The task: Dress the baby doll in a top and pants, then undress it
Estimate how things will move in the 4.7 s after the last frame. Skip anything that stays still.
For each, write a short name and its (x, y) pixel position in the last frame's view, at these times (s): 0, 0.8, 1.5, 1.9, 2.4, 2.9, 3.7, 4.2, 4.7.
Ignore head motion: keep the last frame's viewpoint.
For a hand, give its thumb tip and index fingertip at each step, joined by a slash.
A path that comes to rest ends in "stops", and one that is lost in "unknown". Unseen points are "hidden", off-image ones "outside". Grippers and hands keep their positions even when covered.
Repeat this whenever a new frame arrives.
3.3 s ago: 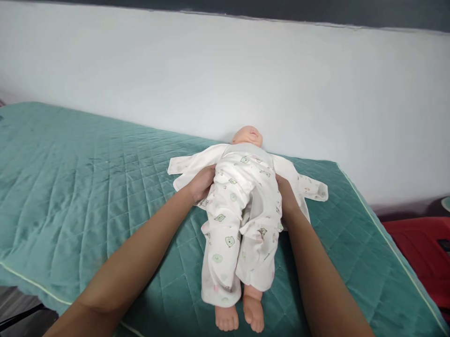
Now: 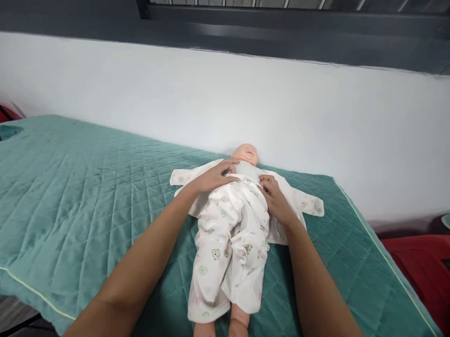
white patterned baby pants: (232, 239) (234, 230) (236, 232) (234, 230) (232, 230) (232, 224) (229, 232) (229, 246) (228, 249)
left hand: (239, 178)/(234, 177) (235, 163)/(228, 163) (234, 166)/(226, 170) (230, 161)/(226, 164) (227, 167)/(234, 166) (212, 194)/(218, 182) (219, 306)/(221, 302) (203, 313)/(209, 318) (237, 336)/(232, 324)
right hand: (257, 185)/(259, 192) (256, 168)/(257, 177) (263, 173)/(264, 179) (263, 174)/(261, 179) (263, 180)/(259, 175) unknown

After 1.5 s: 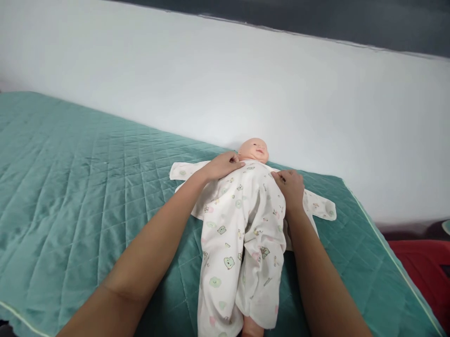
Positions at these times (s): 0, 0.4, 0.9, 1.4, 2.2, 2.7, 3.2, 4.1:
white patterned baby pants: (243, 236) (241, 233) (239, 232) (239, 227) (242, 241) (247, 262) (246, 268) (243, 259)
left hand: (245, 163)/(235, 167) (239, 157)/(235, 160) (235, 163)/(242, 162) (218, 193)/(225, 179) (232, 332)/(234, 324) outside outside outside

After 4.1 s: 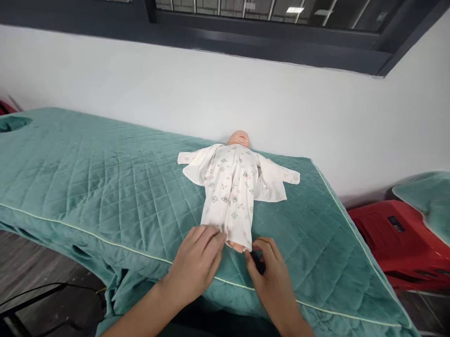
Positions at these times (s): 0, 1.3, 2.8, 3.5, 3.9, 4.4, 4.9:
left hand: (217, 245)/(226, 239) (191, 217)/(194, 216) (222, 145)/(220, 148) (224, 149)/(231, 146) (216, 164)/(221, 152) (214, 186)/(221, 173) (222, 192)/(226, 186)
right hand: (249, 251)/(249, 246) (231, 238)/(224, 238) (250, 149)/(251, 156) (250, 152)/(245, 150) (250, 170)/(254, 158) (248, 195)/(246, 182) (246, 200)/(240, 198)

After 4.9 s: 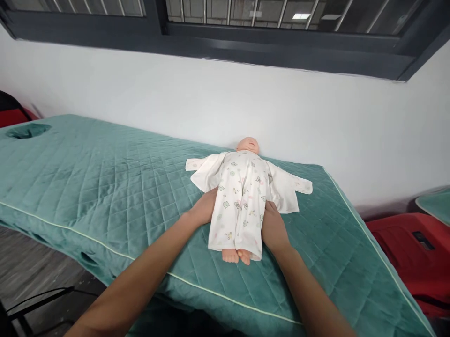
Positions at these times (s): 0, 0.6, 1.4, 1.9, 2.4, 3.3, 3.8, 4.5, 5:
white patterned baby top: (278, 182) (278, 182) (276, 183) (274, 184) (244, 174) (243, 189) stops
left hand: (230, 202)/(234, 195) (233, 198)/(234, 194) (207, 192)/(209, 196) (197, 181)/(193, 182) unknown
right hand: (255, 211)/(248, 208) (252, 213)/(248, 209) (269, 203)/(266, 206) (287, 200)/(290, 206) (254, 194)/(255, 197) (254, 154)/(256, 161) (251, 148)/(250, 152) (250, 152)/(248, 151) (248, 156)/(248, 154)

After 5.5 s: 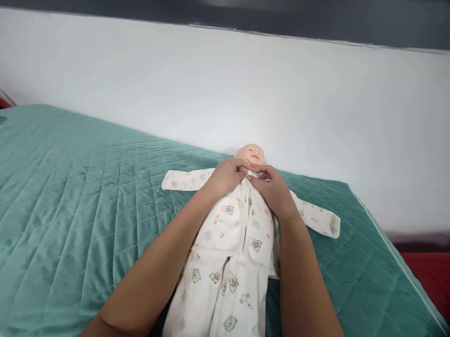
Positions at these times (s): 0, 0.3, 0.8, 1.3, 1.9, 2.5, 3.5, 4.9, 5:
left hand: (244, 172)/(254, 172) (244, 172)/(253, 174) (241, 171)/(248, 171) (246, 188)/(245, 189) (247, 185)/(247, 189) (247, 189)/(244, 193) (242, 187)/(248, 184) (242, 210)/(239, 210) (242, 211)/(238, 210)
right hand: (249, 176)/(253, 172) (253, 175)/(252, 175) (258, 189)/(252, 178) (249, 195)/(254, 194) (252, 190)/(250, 188) (244, 196)/(248, 189) (243, 200)/(251, 190) (241, 216)/(242, 212) (240, 219)/(241, 212)

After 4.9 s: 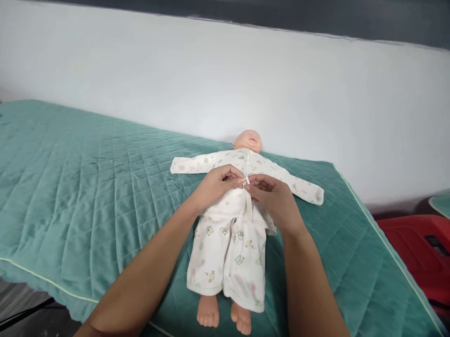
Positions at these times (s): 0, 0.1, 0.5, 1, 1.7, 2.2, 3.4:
left hand: (246, 179)/(243, 181) (246, 180)/(242, 181) (247, 182)/(243, 180) (244, 182)/(243, 178) (229, 173)/(234, 170) (214, 166)/(221, 159) (165, 177)/(171, 166)
right hand: (245, 183)/(245, 182) (245, 186)/(245, 182) (241, 189)/(243, 183) (241, 192)/(241, 187) (253, 178)/(251, 179) (247, 179)/(249, 162) (303, 202)/(313, 194)

